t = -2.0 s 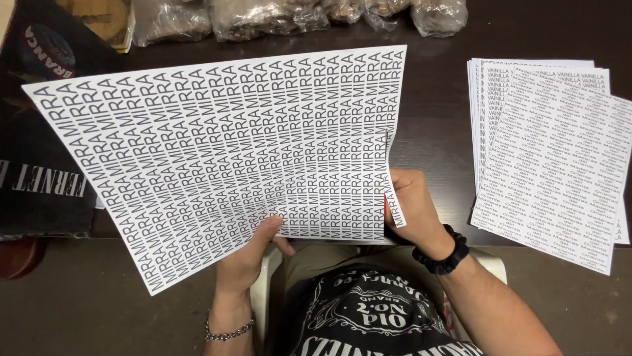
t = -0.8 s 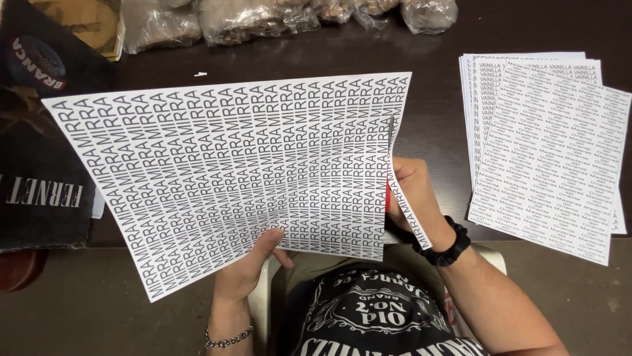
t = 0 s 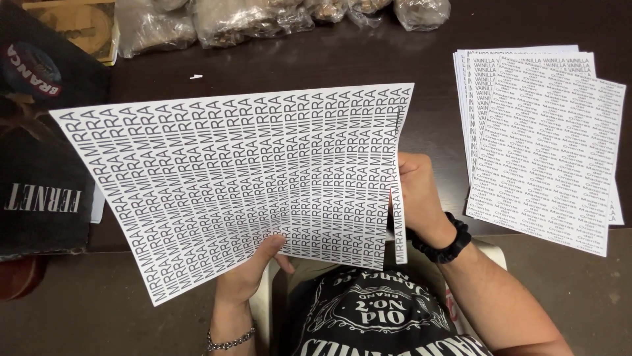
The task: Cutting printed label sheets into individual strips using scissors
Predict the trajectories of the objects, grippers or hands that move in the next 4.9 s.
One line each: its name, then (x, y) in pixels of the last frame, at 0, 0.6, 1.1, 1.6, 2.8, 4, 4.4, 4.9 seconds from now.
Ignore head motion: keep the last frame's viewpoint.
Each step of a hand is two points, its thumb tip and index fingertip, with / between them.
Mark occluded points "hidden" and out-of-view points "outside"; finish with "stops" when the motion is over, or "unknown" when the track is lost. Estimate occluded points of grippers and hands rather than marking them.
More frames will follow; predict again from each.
MIRRA label sheet: (255, 182) (264, 189) (250, 177) (236, 149) (185, 153) (192, 156) stops
red-handled scissors: (393, 168) (396, 163) (410, 138) (565, 59) (355, 216) (354, 211) stops
MIRRA paper strip: (397, 178) (403, 188) (417, 171) (376, 161) stops
left hand: (282, 236)/(285, 272) (287, 242)/(286, 272) (274, 234)/(276, 254) (281, 215)/(293, 237) (252, 212)/(272, 228) (260, 217)/(276, 233) (262, 220)/(280, 234) (261, 223)/(275, 237)
right hand: (358, 175)/(355, 173) (362, 168)/(362, 169) (379, 144)/(378, 154) (501, 48)/(523, 54) (333, 241)/(328, 227) (329, 232)/(327, 230) stops

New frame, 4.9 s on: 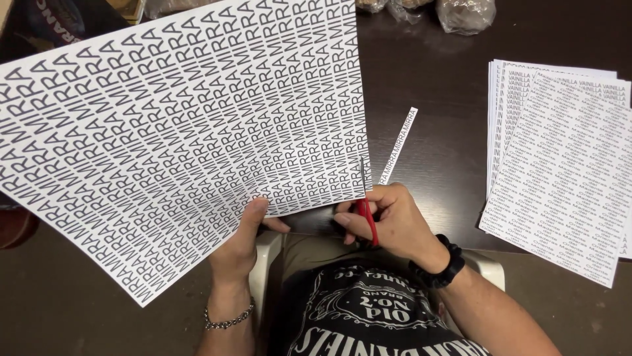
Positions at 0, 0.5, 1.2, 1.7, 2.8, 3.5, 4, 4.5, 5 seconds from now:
MIRRA label sheet: (202, 133) (205, 133) (207, 141) (213, 146) (224, 159) (226, 163) (230, 171) (233, 173) (240, 180)
red-handled scissors: (365, 203) (363, 206) (364, 210) (369, 208) (379, 198) (382, 192) (384, 188) (387, 190) (392, 183)
left hand: (267, 207)/(280, 223) (263, 208)/(279, 231) (267, 211)/(281, 229) (270, 219)/(280, 236) (272, 229)/(278, 240) (277, 227)/(278, 243) (278, 232)/(281, 248) (278, 237)/(281, 240) (281, 239)/(280, 230)
right hand: (337, 223)/(335, 220) (334, 222)/(333, 220) (331, 221)/(337, 227) (334, 220)/(342, 220) (333, 205)/(349, 208) (348, 195)/(353, 204) (348, 193)/(351, 198) (349, 193)/(354, 200) (357, 182)/(359, 190)

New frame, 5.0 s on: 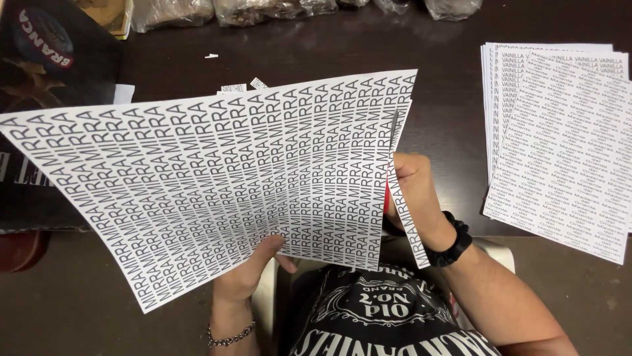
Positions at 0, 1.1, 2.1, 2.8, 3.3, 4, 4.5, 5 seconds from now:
MIRRA label sheet: (237, 183) (243, 183) (189, 154) (191, 161) (175, 143) (195, 162) (194, 176) (183, 153)
red-handled scissors: (389, 176) (389, 150) (513, 20) (423, 214) (431, 212) (432, 223) (400, 220) (346, 241)
MIRRA paper strip: (395, 183) (398, 178) (406, 142) (406, 142) (404, 120) (447, 106) stops
left hand: (283, 239)/(281, 230) (280, 236)/(276, 223) (255, 224)/(265, 232) (255, 222)/(270, 232) (248, 206)/(259, 229) (266, 225)/(275, 231) (280, 228)/(288, 236) (270, 218)/(270, 200)
right hand: (354, 178)/(357, 186) (347, 154)/(350, 155) (454, 41)/(468, 47) (389, 217)/(399, 190) (399, 232)/(421, 175) (389, 232)/(403, 194) (361, 235)/(362, 210) (320, 265)/(318, 244)

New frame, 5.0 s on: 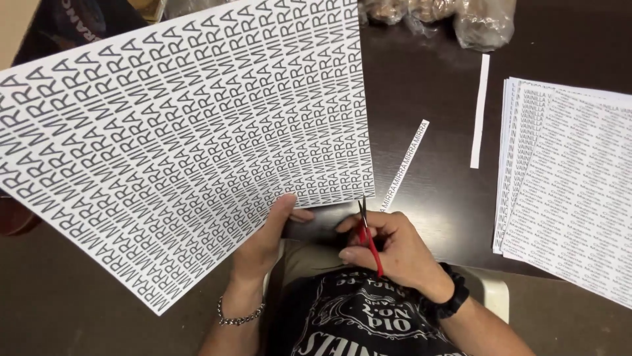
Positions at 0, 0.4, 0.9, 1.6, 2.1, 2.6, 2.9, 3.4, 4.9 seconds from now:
MIRRA label sheet: (217, 138) (221, 137) (221, 137) (224, 141) (225, 142) (229, 150) (230, 151) (231, 155) (260, 179)
red-handled scissors: (366, 235) (368, 227) (366, 225) (368, 222) (367, 223) (368, 223) (370, 224) (370, 220) (409, 189)
left hand: (290, 212)/(293, 192) (298, 214)/(290, 196) (304, 215)/(291, 201) (310, 220)/(309, 221) (307, 220)/(318, 236) (299, 219)/(312, 240) (300, 219)/(308, 239) (301, 221)/(298, 230) (269, 307)/(271, 263)
right hand: (338, 256)/(338, 236) (341, 250)/(340, 230) (338, 246)/(338, 232) (337, 241)/(338, 235) (335, 239)/(337, 240) (337, 233)/(340, 234) (337, 234)/(339, 233) (338, 228)/(348, 236) (355, 217)/(366, 208)

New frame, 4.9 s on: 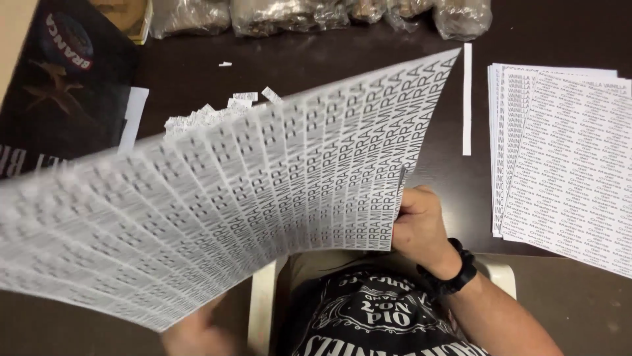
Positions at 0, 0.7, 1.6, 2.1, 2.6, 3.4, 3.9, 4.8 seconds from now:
MIRRA label sheet: (252, 193) (284, 170) (277, 185) (275, 191) (276, 199) (290, 195) (289, 197) (291, 206)
red-handled scissors: (401, 188) (401, 204) (410, 214) (410, 218) (407, 223) (406, 218) (406, 219) (413, 215)
left hand: (274, 321)/(272, 276) (219, 200)/(197, 240) unknown
right hand: (351, 221)/(360, 211) (364, 219)/(362, 203) (371, 221)/(384, 217) (377, 224)/(380, 215) (371, 231)/(372, 216) (366, 232)/(368, 220) (367, 228)/(367, 216) (369, 223)/(374, 211)

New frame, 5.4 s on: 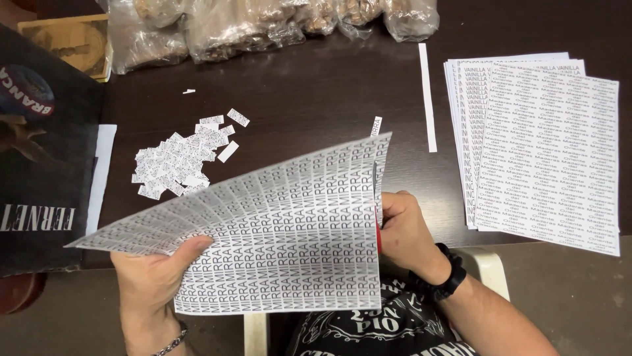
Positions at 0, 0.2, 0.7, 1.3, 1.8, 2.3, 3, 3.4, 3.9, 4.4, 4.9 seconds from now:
MIRRA label sheet: (269, 232) (270, 231) (274, 238) (269, 234) (253, 203) (201, 173) (193, 182) (194, 182) (195, 180) (197, 178) (206, 186)
red-handled scissors: (378, 220) (379, 219) (380, 212) (370, 195) (371, 95) (374, 215) (348, 252) (350, 250) (350, 245) stops
left hand: (207, 237)/(184, 222) (205, 240)/(168, 286) (213, 242)/(170, 278) (215, 238)/(197, 215) (206, 221)/(161, 257) (155, 216)/(109, 189) (141, 217)/(98, 199) (147, 218)/(106, 199) (145, 215)/(96, 190) (143, 212)/(88, 188) (155, 214)/(113, 198)
right hand: (338, 234)/(342, 222) (339, 229)/(346, 223) (341, 223)/(348, 219) (332, 210)/(333, 200) (343, 99)/(360, 80) (351, 255)/(346, 226) (324, 275)/(324, 259) (326, 273)/(325, 260) (326, 270)/(329, 259) (323, 264)/(328, 263) (323, 263)/(328, 260)

